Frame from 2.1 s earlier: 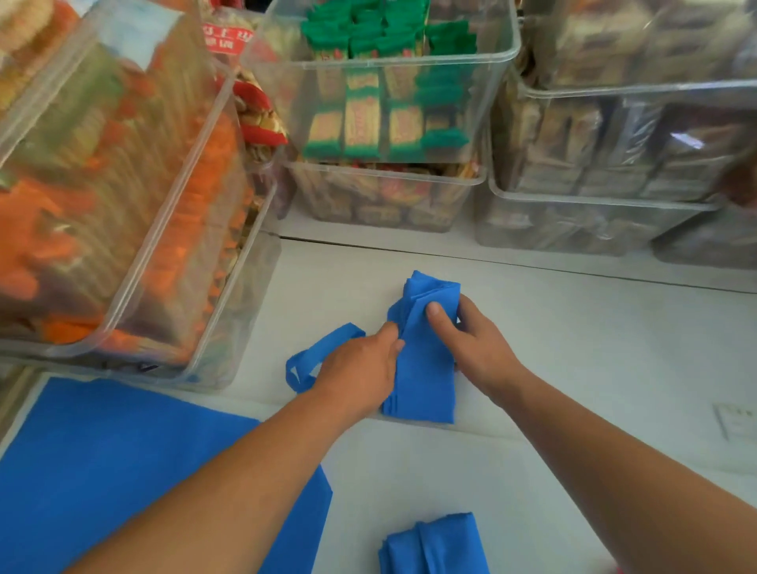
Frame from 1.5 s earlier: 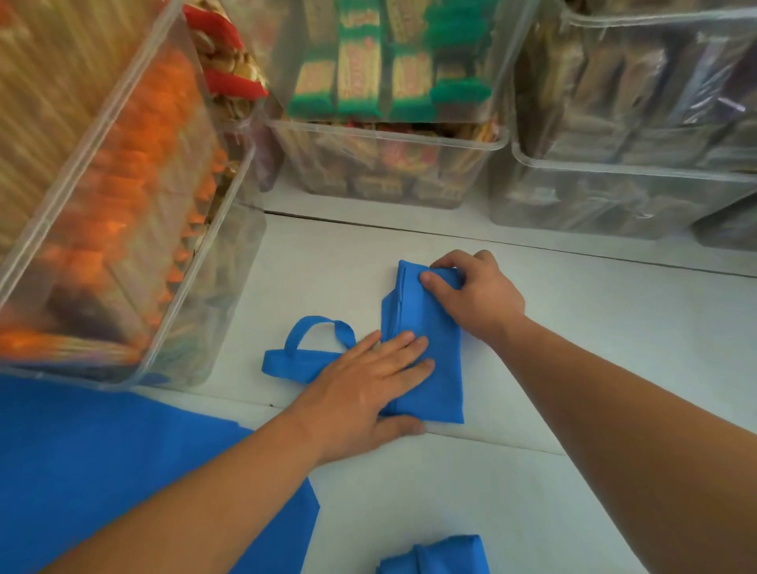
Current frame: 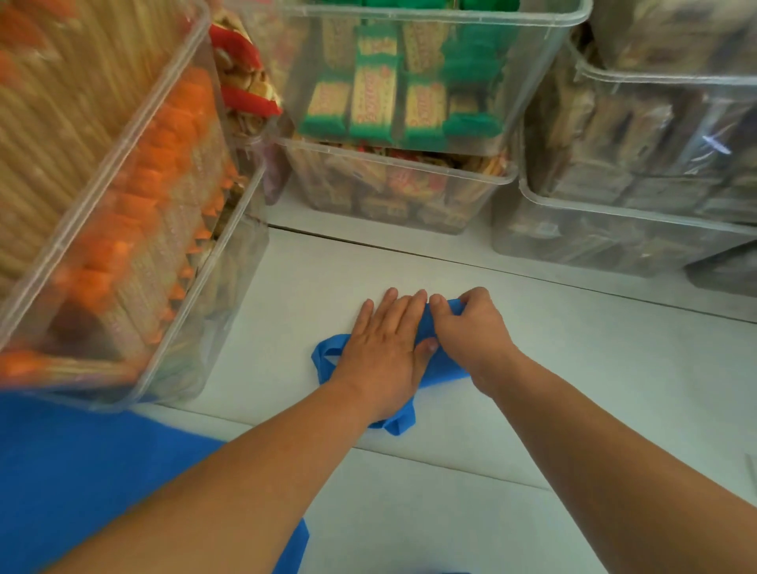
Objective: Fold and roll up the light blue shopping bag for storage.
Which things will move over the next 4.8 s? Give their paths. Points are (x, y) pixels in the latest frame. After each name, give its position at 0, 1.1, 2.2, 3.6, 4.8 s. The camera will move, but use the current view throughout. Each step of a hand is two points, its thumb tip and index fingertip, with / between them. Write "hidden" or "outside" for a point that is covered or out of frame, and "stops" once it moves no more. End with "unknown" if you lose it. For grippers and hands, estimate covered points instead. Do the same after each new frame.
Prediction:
light blue shopping bag: (428, 347) hidden hidden outside outside

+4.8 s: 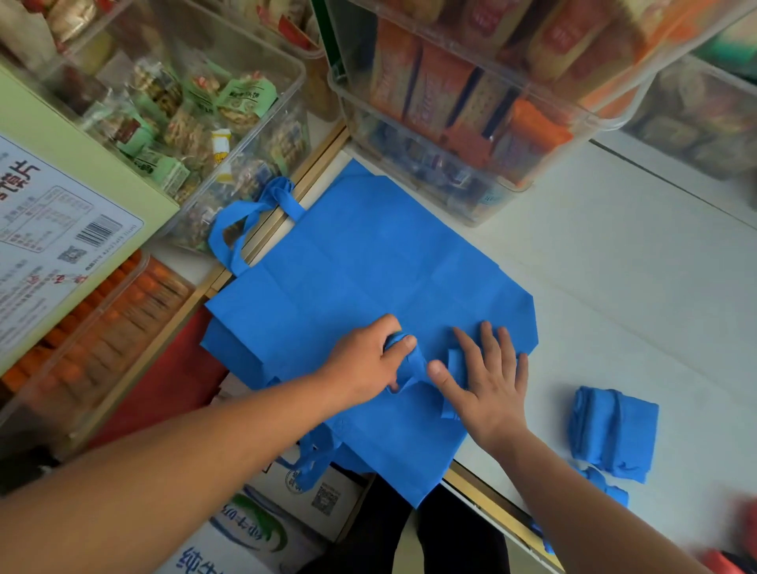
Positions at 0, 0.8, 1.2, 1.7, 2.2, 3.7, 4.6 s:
light blue shopping bag: (464, 381) (459, 379) (459, 380) (461, 381) (478, 387) outside outside
left hand: (414, 338)/(395, 348) (384, 348)/(383, 373) (410, 349)/(404, 368) (395, 353)/(386, 380) (411, 354)/(389, 374) outside outside
right hand: (437, 363)/(458, 327) (441, 377)/(450, 343) (435, 375)/(451, 341) (443, 368)/(448, 339) (469, 367)/(511, 360) outside outside

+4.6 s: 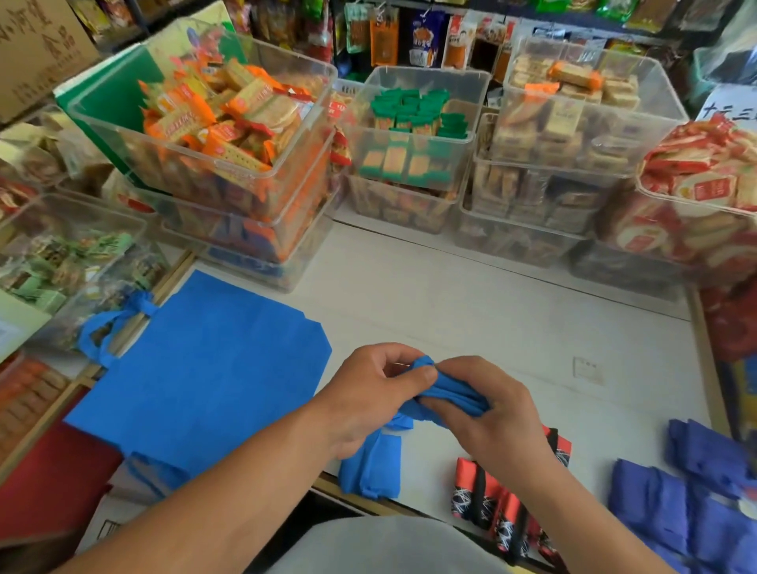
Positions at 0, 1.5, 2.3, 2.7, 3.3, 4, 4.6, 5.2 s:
light blue shopping bag: (444, 392) (441, 391) (444, 386) (455, 374) (400, 369) (399, 351) (412, 350) (412, 350)
light blue shopping bag: (207, 379) (207, 379) (207, 379) (207, 379) (207, 379) (207, 379) (207, 379) (225, 378)
left hand: (431, 370)/(435, 367) (429, 356)/(429, 357) (433, 344)/(442, 338) (425, 346)/(432, 324) (399, 344)/(402, 332) (321, 377)/(312, 375) (272, 465)/(247, 423) (270, 458)/(277, 452)
right hand: (429, 403)/(430, 376) (450, 376)/(440, 365) (443, 363)/(443, 364) (463, 348)/(471, 332) (413, 337)/(414, 342) (412, 342)/(416, 346) (334, 396)/(344, 366) (349, 404)/(369, 363)

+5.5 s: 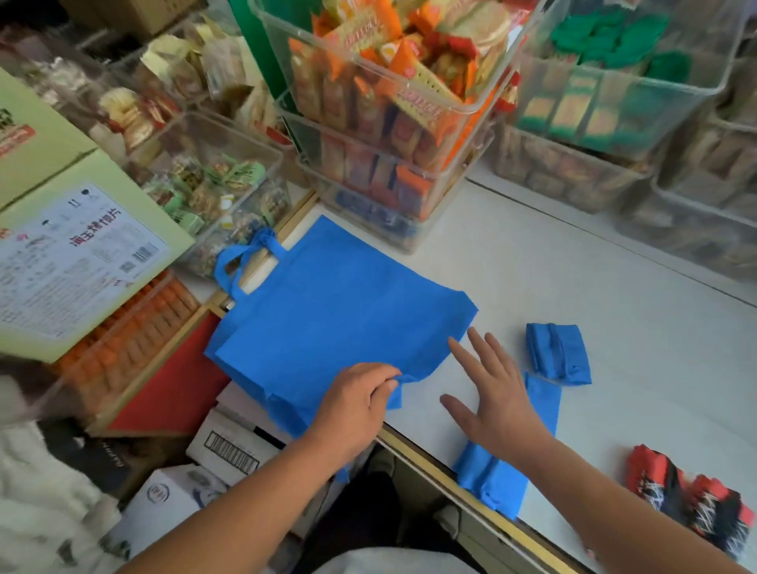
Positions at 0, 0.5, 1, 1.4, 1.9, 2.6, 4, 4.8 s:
light blue shopping bag: (343, 331) (356, 347) (342, 333) (309, 339) (324, 337) (368, 355) (589, 261) (560, 283)
left hand: (391, 381)/(397, 379) (363, 441)/(348, 397) (285, 393)/(274, 335) (305, 406)/(312, 399) (223, 340)/(229, 362) (261, 350)/(247, 364) (535, 295)/(525, 243) (524, 278)/(519, 248)
right hand: (443, 396)/(450, 340) (438, 394)/(453, 399) (398, 403)/(424, 421) (348, 435)/(344, 400) (413, 374)/(432, 367) (451, 322)/(461, 336) (734, 259)/(748, 259) (607, 283)/(626, 273)

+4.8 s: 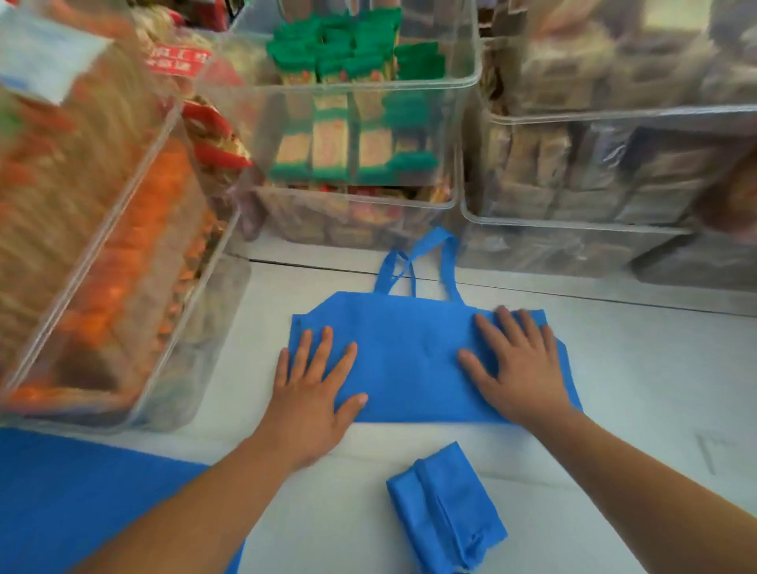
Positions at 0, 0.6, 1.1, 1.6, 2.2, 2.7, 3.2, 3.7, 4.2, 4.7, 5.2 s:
light blue shopping bag: (420, 359) (405, 369) (416, 368) (418, 368) (414, 359) (419, 359) (419, 354) (414, 354) (399, 355) (305, 440) (363, 378)
left hand: (362, 395)/(347, 340) (290, 339)/(291, 360) (342, 362)/(348, 328) (372, 393)/(370, 342) (347, 388)/(333, 384) (337, 329)/(319, 338) (373, 360)/(380, 323) (358, 348)/(366, 312) (328, 366)/(307, 372) (243, 444)/(262, 450) (343, 376)/(330, 381)
right hand: (469, 350)/(486, 319) (448, 352)/(477, 301) (451, 343)/(471, 307) (466, 376)/(470, 324) (464, 375)/(466, 328) (501, 335)/(520, 337) (505, 322)/(503, 325) (426, 338)/(447, 294) (410, 333)/(425, 286) (295, 527)/(287, 436) (362, 356)/(387, 337)

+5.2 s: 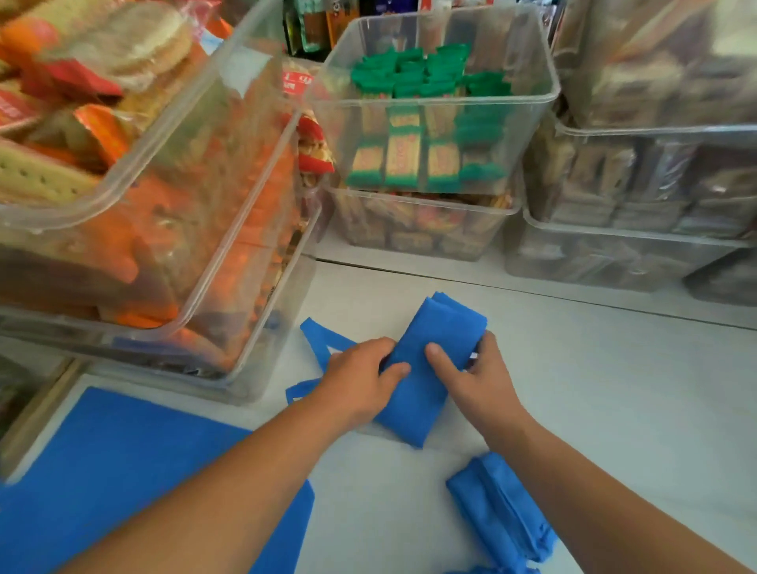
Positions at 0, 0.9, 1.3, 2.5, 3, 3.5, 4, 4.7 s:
light blue shopping bag: (428, 367) (435, 347) (436, 340) (451, 358) outside hidden hidden outside
left hand: (408, 364)/(394, 369) (421, 361)/(412, 354) (434, 318)/(413, 294) (443, 364)/(434, 301) (560, 535)/(543, 407) unknown
right hand: (431, 343)/(451, 330) (432, 314)/(434, 315) (442, 312)/(448, 314) (481, 314)/(461, 309) (610, 435)/(584, 467) unknown

